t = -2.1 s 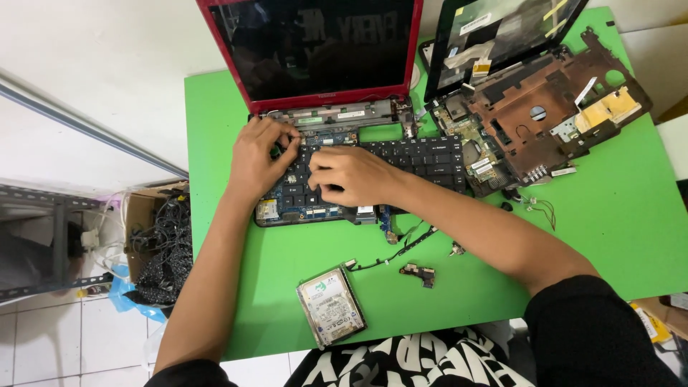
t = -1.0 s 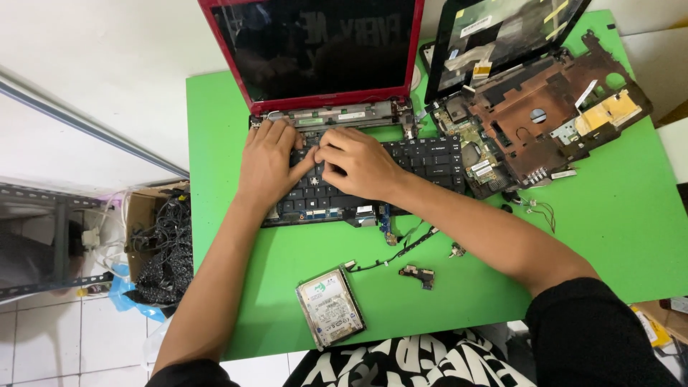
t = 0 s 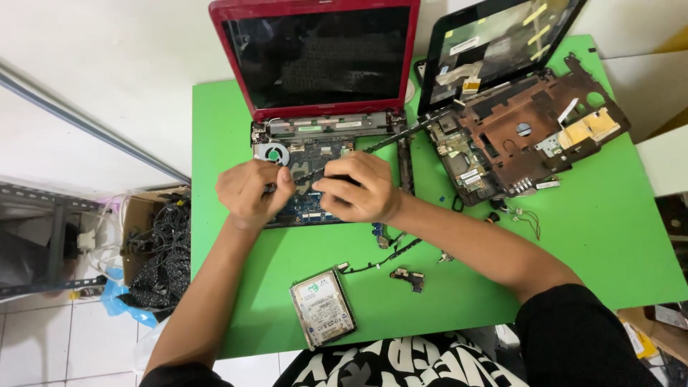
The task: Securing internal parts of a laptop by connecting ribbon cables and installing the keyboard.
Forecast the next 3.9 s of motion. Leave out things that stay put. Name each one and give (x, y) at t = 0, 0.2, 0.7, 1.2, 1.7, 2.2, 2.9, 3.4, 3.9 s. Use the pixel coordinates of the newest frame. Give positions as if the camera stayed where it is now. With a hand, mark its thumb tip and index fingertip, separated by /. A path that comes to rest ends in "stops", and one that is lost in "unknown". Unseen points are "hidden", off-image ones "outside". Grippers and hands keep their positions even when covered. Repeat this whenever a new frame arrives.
laptop keyboard: (355, 158) (358, 156) (354, 161) (371, 172) (390, 169) (398, 186) (390, 185) stops
small black cloth: (341, 181) (338, 181) (334, 171) (353, 173) (353, 155) (339, 156) (330, 163) (329, 154) (328, 170)
left hand: (283, 166)/(283, 180) (280, 170)/(279, 182) (247, 188)/(265, 172) (319, 196)/(296, 173) (306, 178)/(315, 183) (338, 214)/(336, 184) (323, 184)/(318, 147) (324, 183)/(312, 143) (323, 188)/(310, 146)
right hand: (328, 185)/(316, 190) (327, 183)/(314, 188) (324, 175)/(311, 174) (330, 171)/(316, 173) (339, 134)/(321, 141) (337, 155)/(330, 158) (323, 160)/(324, 161) (324, 153)/(323, 152) (316, 167)/(316, 167)

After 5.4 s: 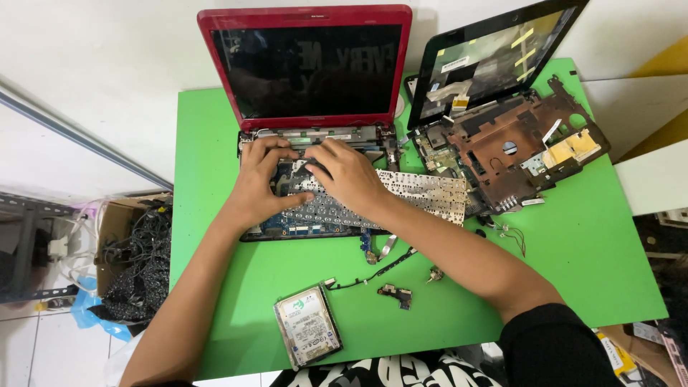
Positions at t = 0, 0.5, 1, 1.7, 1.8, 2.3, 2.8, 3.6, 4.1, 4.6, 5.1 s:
small black cloth: (317, 166) (330, 164) (319, 176) (311, 173) (308, 173) (311, 181) (308, 189) (309, 179) (310, 181) (309, 196) (315, 189)
left hand: (310, 200)/(297, 158) (312, 192)/(298, 160) (308, 188)/(294, 159) (308, 185)/(288, 164) (310, 189)/(288, 167) (302, 190)/(292, 166) (276, 172)/(289, 157) (292, 171)/(291, 159) stops
right hand: (313, 164)/(306, 156) (320, 154)/(306, 147) (311, 172)/(300, 167) (308, 181)/(295, 157) (310, 184)/(293, 155) (314, 181)/(301, 172) (306, 200)/(298, 181) (314, 184)/(301, 178) (311, 191)/(305, 189) (308, 203)/(302, 204) (306, 200)/(300, 193)

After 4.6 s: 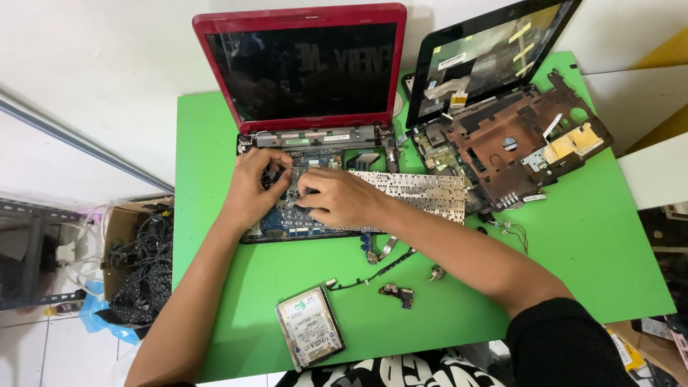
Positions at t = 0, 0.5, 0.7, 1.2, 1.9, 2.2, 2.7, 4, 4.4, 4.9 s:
small black cloth: (308, 197) (314, 190) (313, 179) (320, 180) (315, 214) (312, 212) (306, 196) (309, 233) stops
right hand: (308, 204)/(302, 205) (305, 201)/(299, 195) (306, 186)/(301, 184) (312, 180)/(303, 182) (302, 215)/(296, 211) (304, 211)/(300, 207) (299, 200)/(288, 190) (300, 232)/(289, 231) (300, 240)/(289, 238) (304, 238)/(294, 235)

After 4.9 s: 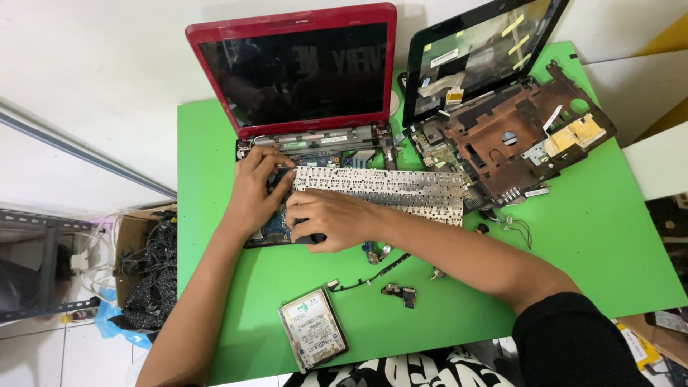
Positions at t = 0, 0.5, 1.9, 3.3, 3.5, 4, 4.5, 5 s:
small black cloth: (311, 236) (309, 227) (309, 213) (312, 181) (315, 171) (307, 184) (309, 191) (311, 192)
right hand: (305, 240)/(294, 237) (300, 228)/(297, 227) (298, 212)/(294, 210) (315, 185)/(305, 178) (315, 172)/(307, 160) (311, 186)/(304, 173) (304, 195)/(307, 182) (303, 199)/(303, 184)

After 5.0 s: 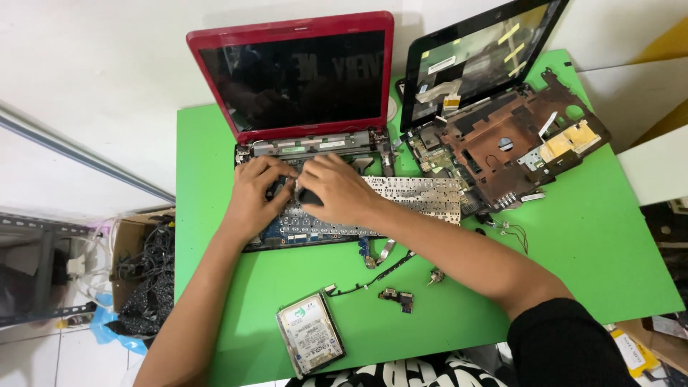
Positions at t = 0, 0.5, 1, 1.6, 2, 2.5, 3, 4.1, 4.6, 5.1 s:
small black cloth: (310, 197) (308, 190) (312, 220) (313, 250) (317, 227) (318, 247) (312, 181) (305, 197) (301, 194) (308, 202)
left hand: (293, 183)/(295, 177) (293, 183)/(295, 177) (293, 184)/(295, 176) (304, 194)/(298, 174) (303, 194)/(299, 174) (303, 194)/(301, 171) (295, 188)/(297, 178) (297, 199)/(293, 174) stops
right hand: (301, 203)/(301, 189) (307, 196)/(306, 181) (306, 223)/(301, 217) (322, 242)/(314, 236) (329, 221)/(314, 218) (334, 230)/(312, 233) (328, 186)/(310, 169) (319, 184)/(302, 183) (315, 183)/(298, 180) (320, 183)/(306, 189)

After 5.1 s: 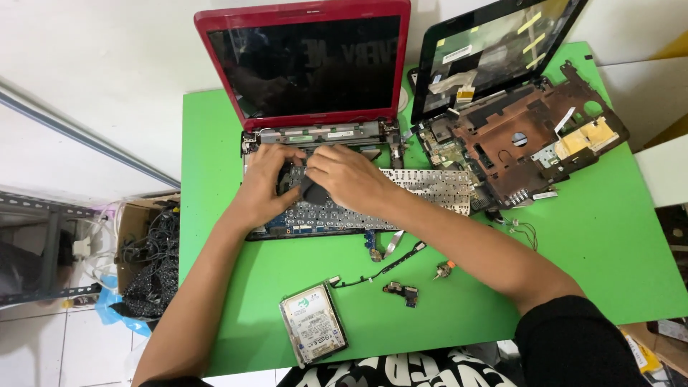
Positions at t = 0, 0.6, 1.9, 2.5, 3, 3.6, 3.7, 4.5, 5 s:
small black cloth: (315, 192) (311, 195) (317, 267) (337, 258) (338, 248) (327, 224) (328, 221) (320, 183) (314, 193)
left hand: (298, 190)/(300, 166) (309, 189)/(306, 172) (312, 188)/(317, 177) (312, 188)/(317, 175) (311, 187)/(318, 175) (310, 187)/(316, 175) (310, 188)/(317, 174) (305, 193)/(309, 166) (305, 193)/(306, 162)
right hand: (328, 173)/(313, 179) (328, 192)/(322, 184) (337, 245)/(321, 248) (352, 231)/(332, 240) (354, 226)/(341, 234) (340, 228)/(333, 223) (338, 228)/(331, 222) (332, 179)/(315, 170) (324, 184)/(309, 181)

